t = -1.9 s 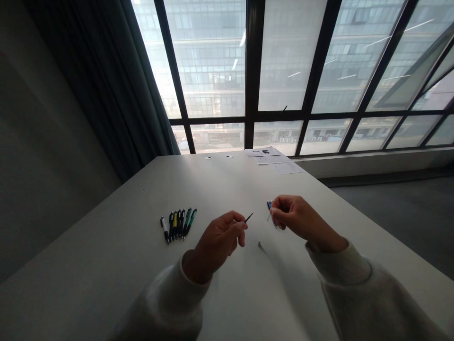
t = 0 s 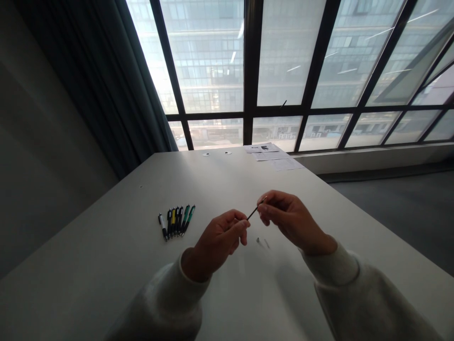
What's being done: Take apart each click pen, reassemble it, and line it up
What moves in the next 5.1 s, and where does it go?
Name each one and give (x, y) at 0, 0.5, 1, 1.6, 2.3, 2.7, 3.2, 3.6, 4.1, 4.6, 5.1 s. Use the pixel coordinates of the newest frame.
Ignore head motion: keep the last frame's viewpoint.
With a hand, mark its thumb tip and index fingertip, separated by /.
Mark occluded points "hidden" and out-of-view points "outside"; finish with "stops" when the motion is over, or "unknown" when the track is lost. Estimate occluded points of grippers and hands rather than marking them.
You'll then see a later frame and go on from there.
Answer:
black click pen (barrel): hidden (227, 243) (230, 234) (232, 237) (225, 245) (226, 276) (233, 263) stops
thin ink refill: (253, 211) (258, 236) (251, 257) stops
left hand: (248, 221)/(247, 227) (237, 208)/(236, 207) (236, 211)/(234, 203) (240, 213)/(236, 206) (234, 213)/(228, 213) (228, 242)/(225, 249) (231, 236)/(228, 241) (228, 244)/(225, 250) (245, 300)/(232, 243) (244, 295)/(231, 261) (238, 263)/(229, 264)
right hand: (261, 208)/(262, 206) (253, 228)/(257, 231) (249, 247)/(251, 247) (248, 248)/(250, 245) (254, 231)/(261, 241) (270, 239)/(276, 251) (256, 255)/(261, 265) (259, 260)/(264, 270) (259, 270)/(265, 278) (259, 273)/(267, 283) (251, 270)/(258, 271)

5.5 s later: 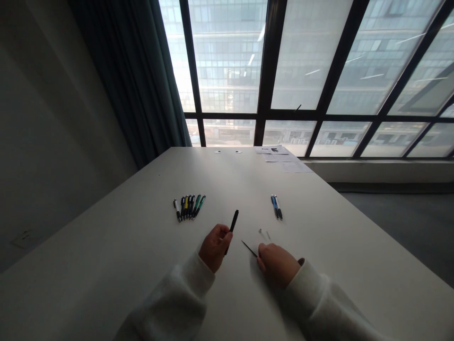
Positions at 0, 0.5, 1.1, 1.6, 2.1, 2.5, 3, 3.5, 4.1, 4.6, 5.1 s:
black click pen (barrel): (231, 231) (241, 243) (253, 264) (252, 264) (252, 263) (249, 254) (247, 251) (249, 254) (252, 261) stops
thin ink refill: (250, 250) (265, 232) (278, 221) (263, 238) (262, 240) hidden hidden hidden hidden hidden hidden
left hand: (232, 233)/(230, 235) (243, 246)/(245, 240) (255, 273)/(258, 265) (254, 272)/(257, 264) (255, 272)/(259, 262) (251, 262)/(256, 255) (249, 257)/(254, 251) (252, 262)/(256, 256) (254, 267)/(259, 263) stops
right hand: (260, 259)/(261, 258) (263, 245)/(269, 248) (271, 229)/(272, 232) (265, 238)/(263, 238) (263, 238)/(261, 241) (269, 229)/(266, 227) (271, 240)/(270, 244) (270, 230)/(271, 235) stops

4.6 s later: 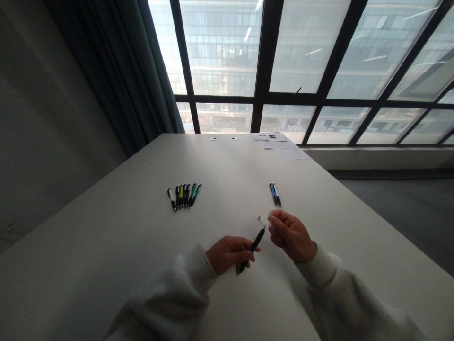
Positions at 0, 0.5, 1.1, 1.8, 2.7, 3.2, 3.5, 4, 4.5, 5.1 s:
silver pen tip cone: (259, 218) (259, 218) (259, 218) (259, 218) (257, 220) (267, 219) (266, 220) (265, 222) (266, 224) (267, 227)

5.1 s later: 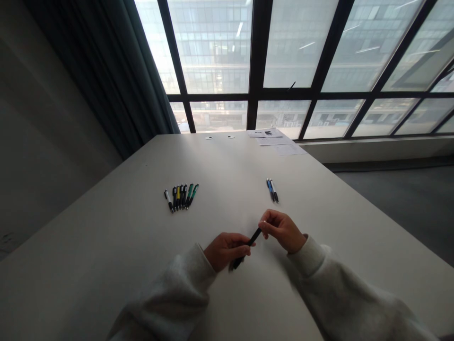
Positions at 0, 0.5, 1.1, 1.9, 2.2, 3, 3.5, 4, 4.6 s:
black click pen (barrel): (249, 244) (247, 242) (247, 239) (247, 239) (247, 240) (246, 236) (236, 225) (241, 228) (240, 229)
silver pen tip cone: (263, 224) (261, 226) (262, 225) (263, 224) (264, 228) (253, 217) (234, 200) (240, 206) (237, 206)
left hand: (252, 250)/(255, 245) (251, 247)/(254, 243) (250, 245)/(250, 241) (250, 244)/(250, 240) (250, 246)/(250, 241) (249, 245)/(251, 239) (237, 226)/(239, 227) (241, 234)/(245, 236) (241, 234)/(244, 235)
right hand: (258, 224)/(264, 227) (257, 224)/(260, 227) (259, 218)/(267, 232) (263, 218)/(272, 235) (260, 221)/(272, 236) (256, 230)/(263, 228) (244, 267)/(232, 259) (245, 270)/(236, 263) (246, 275)/(232, 261)

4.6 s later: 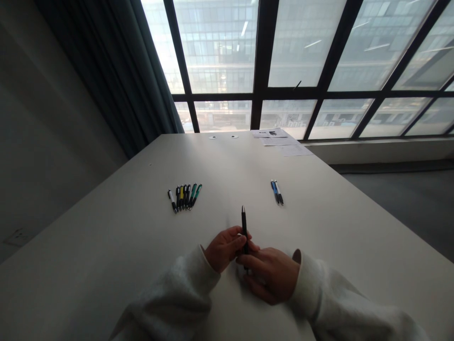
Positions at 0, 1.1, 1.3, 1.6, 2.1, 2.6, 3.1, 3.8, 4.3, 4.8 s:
black click pen (barrel): (245, 232) (254, 215) (246, 217) (248, 210) (239, 208) (234, 209) (243, 205) (263, 201) (263, 197) (270, 193)
silver pen tip cone: (243, 208) hidden hidden hidden (239, 184) (231, 185) (246, 183) hidden hidden hidden
left hand: (246, 238)/(249, 239) (249, 235)/(252, 244) (243, 233)/(246, 239) (244, 230)/(248, 240) (241, 236)/(244, 220) (238, 224)/(245, 224) (238, 223)/(246, 227) (248, 231)/(247, 235) (249, 232)/(246, 236) unknown
right hand: (251, 281)/(236, 265) (260, 185)/(259, 212) (250, 190)/(253, 211) (251, 184)/(249, 207) (236, 210)/(225, 222) (235, 217)/(233, 220) (244, 211)/(243, 218) (261, 210)/(265, 206) (268, 210)/(271, 210) (270, 204)/(273, 207)

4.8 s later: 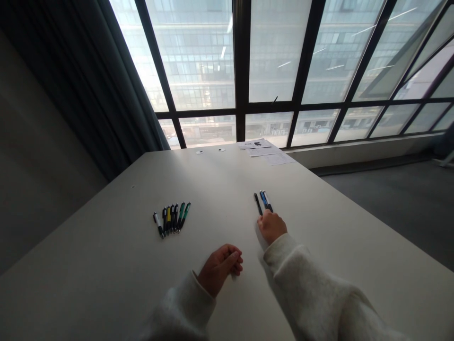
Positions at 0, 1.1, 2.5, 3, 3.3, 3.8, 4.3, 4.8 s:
green click pen with black grip: (185, 215) (185, 215) (185, 215) (185, 215) (184, 216) (184, 216) (188, 214) (197, 217)
right hand: (261, 217)/(264, 219) (262, 214)/(266, 214) (262, 214)/(266, 213) (254, 215)/(257, 220) (249, 217)/(253, 225) (244, 223)/(249, 230) (244, 224)/(249, 231) (241, 225)/(246, 230)

